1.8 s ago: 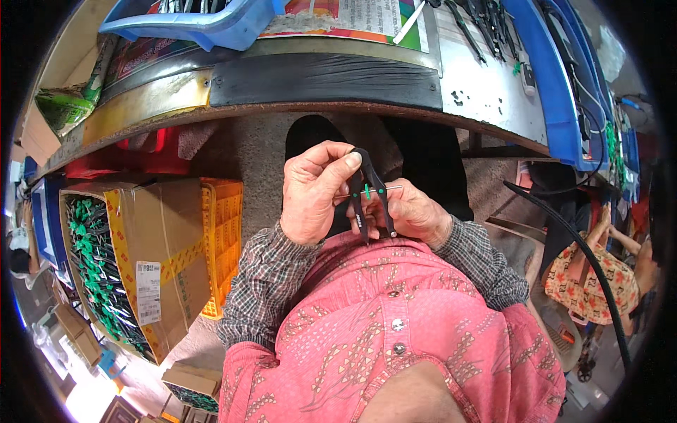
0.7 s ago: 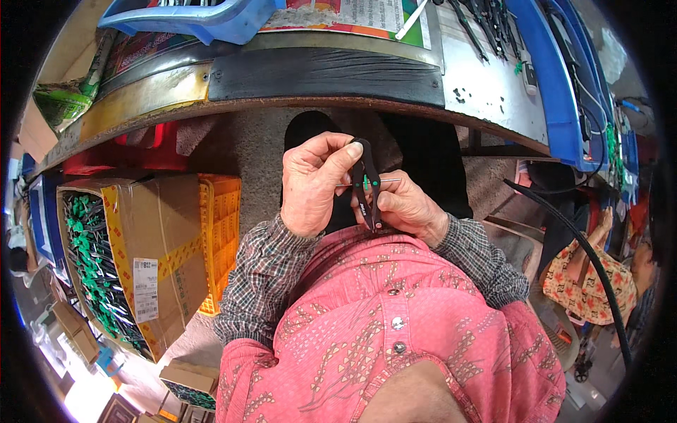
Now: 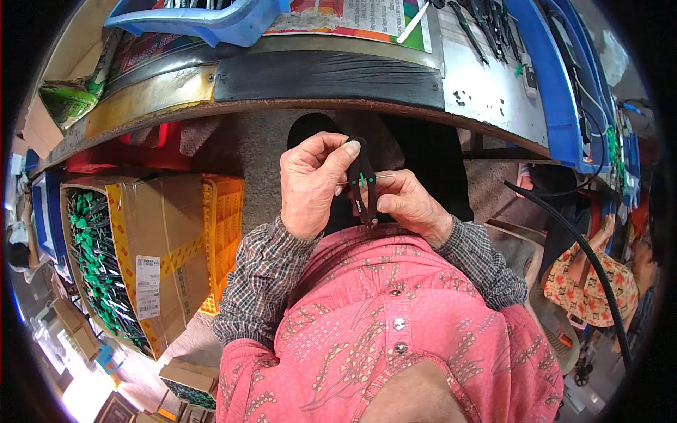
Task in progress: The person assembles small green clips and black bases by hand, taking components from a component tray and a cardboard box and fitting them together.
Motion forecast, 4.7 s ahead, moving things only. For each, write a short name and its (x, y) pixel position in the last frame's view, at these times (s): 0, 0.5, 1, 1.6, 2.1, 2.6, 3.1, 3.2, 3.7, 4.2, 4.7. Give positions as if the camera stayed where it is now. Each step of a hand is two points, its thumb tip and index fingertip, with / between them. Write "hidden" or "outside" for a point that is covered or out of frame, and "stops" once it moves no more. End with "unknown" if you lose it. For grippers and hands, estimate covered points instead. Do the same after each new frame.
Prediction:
black drawing compass with green wheel: (362, 181) (305, 162) outside hidden hidden hidden hidden hidden hidden hidden hidden
left hand: (354, 149)/(356, 146) (292, 128)/(296, 121) unknown
right hand: (374, 205)/(356, 195) (372, 201)/(359, 199) (369, 192)/(359, 195) (371, 189)/(363, 193) (372, 186)/(363, 191) (373, 185)/(365, 190) (373, 185)/(364, 191) (374, 184)/(365, 191) (375, 180)/(367, 186) (371, 179)/(364, 185) (369, 180)/(362, 186)

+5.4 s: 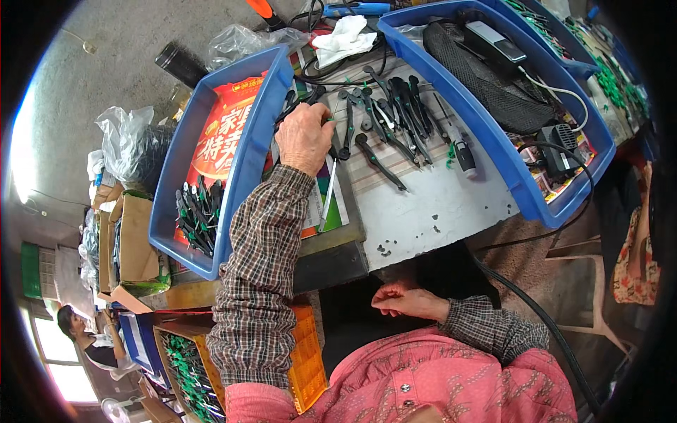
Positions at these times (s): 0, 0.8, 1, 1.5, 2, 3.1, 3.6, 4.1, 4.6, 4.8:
black compass leg with rod and green wheel: hidden hidden hidden hidden hidden (297, 123) (296, 139) (293, 176) (348, 299) (354, 310)
black compass leg with round head: (349, 129) (346, 118) (340, 117) (341, 149) (356, 175) stops
left hand: (330, 124)/(324, 117) (346, 129)/(331, 130) (339, 129)/(326, 130) (335, 165)/(326, 160) (305, 135)/(299, 135) (292, 142)/(282, 138) (295, 144)/(285, 138) (293, 182)/(285, 179) (349, 303)/(348, 292) (357, 318)/(353, 305)
right hand: (375, 306)/(375, 308) (374, 305)/(376, 307) (374, 306)/(376, 306) (377, 308)/(377, 303) (379, 309)/(379, 303) (377, 311)/(379, 305) (378, 309)/(381, 303) (380, 313)/(382, 306) (373, 325)/(371, 301) (375, 328)/(372, 311)

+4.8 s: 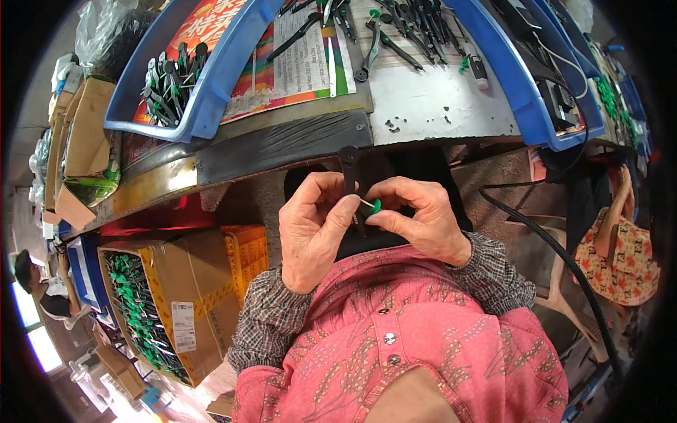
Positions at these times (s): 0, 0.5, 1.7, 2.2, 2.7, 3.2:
black compass leg with rod and green wheel: (352, 190) (370, 201) (378, 225) stops
left hand: (355, 199)/(350, 185) (365, 222)/(361, 208) (372, 233)/(367, 221) stops
right hand: (371, 221)/(369, 198) (382, 231)/(379, 212) (391, 233)/(386, 219) stops

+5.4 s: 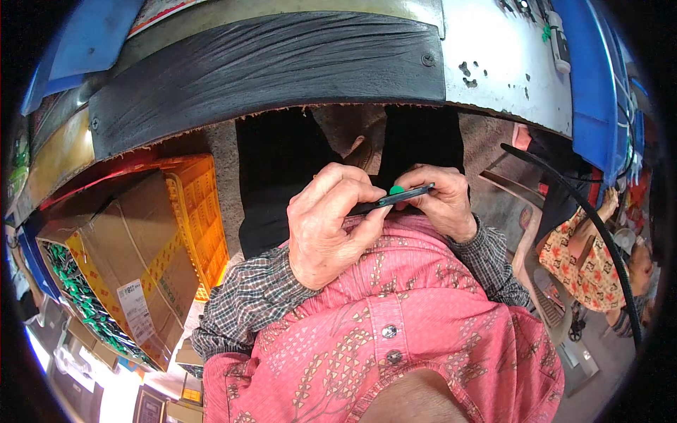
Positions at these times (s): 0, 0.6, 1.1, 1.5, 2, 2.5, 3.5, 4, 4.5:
black compass leg with rod and green wheel: (389, 200) (383, 201) (371, 198) (364, 213) (351, 205) (301, 195) (286, 209) (307, 226) (320, 233)
black compass leg with round head: hidden hidden hidden outside outside outside (474, 43) (425, 169) (435, 184)
right hand: (401, 194)/(397, 187) (404, 201)/(404, 191) (402, 207)/(400, 199) (394, 220)/(398, 215) (409, 201)/(414, 184) outside (480, 83)/(480, 71) (427, 192)/(419, 178) (430, 201)/(419, 190)

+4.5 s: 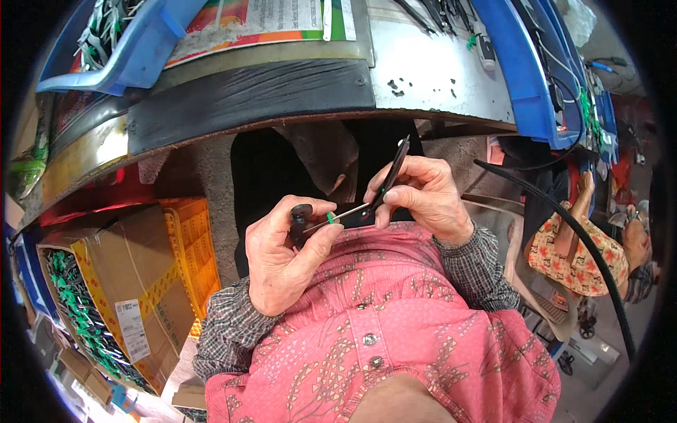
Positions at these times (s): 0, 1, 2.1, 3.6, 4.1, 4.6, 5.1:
black compass leg with rod and green wheel: (299, 224) (324, 218) (335, 226) (334, 216) (328, 207) (327, 202) (327, 200)
left hand: (332, 229)/(327, 210) (347, 222)/(342, 204) (347, 226)/(343, 208) (350, 219)/(345, 205) (356, 215)/(352, 205) (357, 210)/(353, 203) (355, 207)/(354, 202)

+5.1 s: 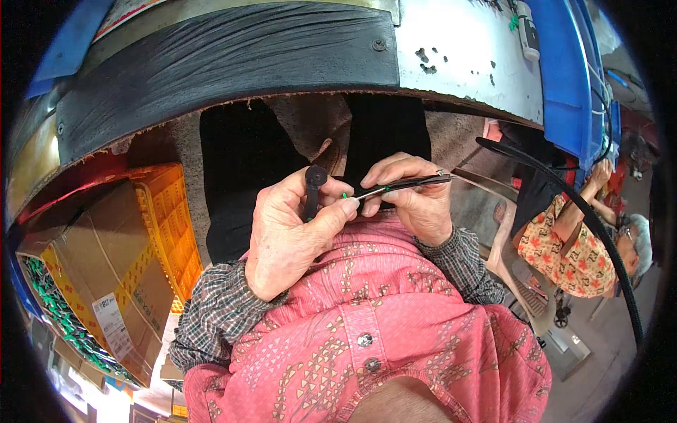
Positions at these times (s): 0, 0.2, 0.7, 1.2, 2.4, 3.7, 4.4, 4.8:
black compass leg with rod and green wheel: (313, 194) (311, 193) (308, 192) (307, 198) (326, 217) (295, 185) (289, 194) (289, 188)
black compass leg with round head: (403, 185) (402, 185) (395, 184) (380, 184) (365, 186) (358, 170) (352, 161) (354, 149)
left hand: (349, 205)/(348, 197) (345, 203)/(346, 191) (344, 204)/(342, 188) (343, 210)/(339, 192) (333, 217)/(335, 203) (317, 187)/(332, 179) (320, 198)/(323, 143) (328, 203)/(317, 118)
right hand: (386, 194)/(380, 179) (385, 194)/(378, 179) (382, 190)/(374, 178) (375, 192)/(367, 180) (369, 193)/(360, 153) (364, 185)/(358, 175) (361, 185)/(357, 171) (329, 228)/(360, 140)

